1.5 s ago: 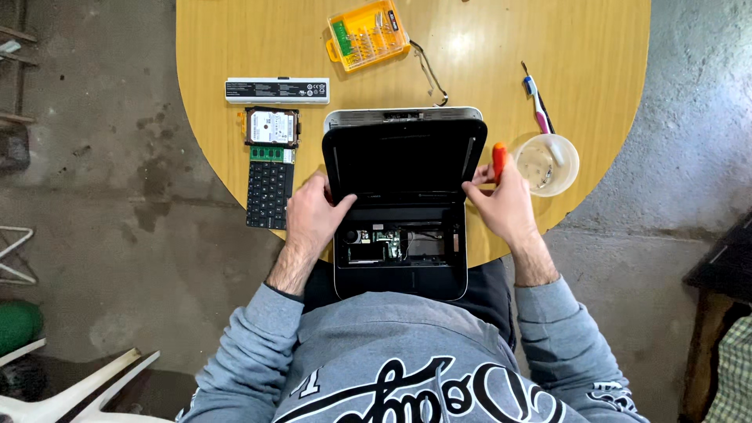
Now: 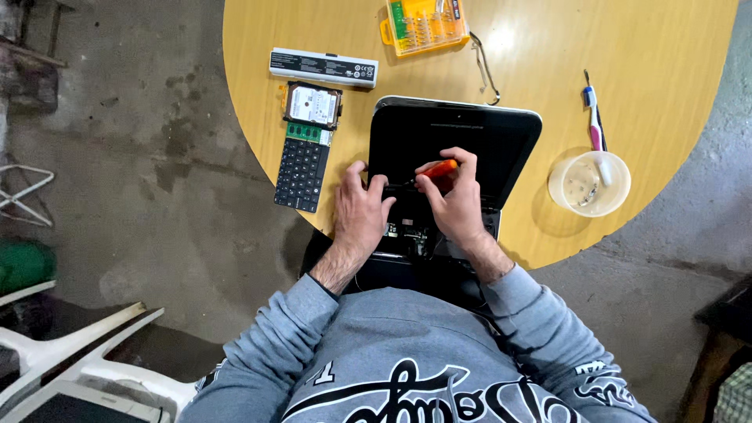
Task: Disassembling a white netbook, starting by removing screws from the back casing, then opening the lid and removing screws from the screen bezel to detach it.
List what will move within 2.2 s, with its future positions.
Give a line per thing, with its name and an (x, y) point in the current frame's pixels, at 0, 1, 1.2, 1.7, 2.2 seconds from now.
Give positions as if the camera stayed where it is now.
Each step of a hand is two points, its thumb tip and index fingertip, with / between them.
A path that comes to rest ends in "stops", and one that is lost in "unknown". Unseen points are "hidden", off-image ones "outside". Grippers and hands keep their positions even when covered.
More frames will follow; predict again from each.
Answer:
orange-handled screwdriver: (432, 173) (413, 164) (408, 162) (419, 163) (400, 158)
right hand: (422, 177)/(444, 154) (402, 169)/(424, 145) (397, 170)/(409, 142) (406, 171)/(428, 148) (389, 165)/(395, 133)

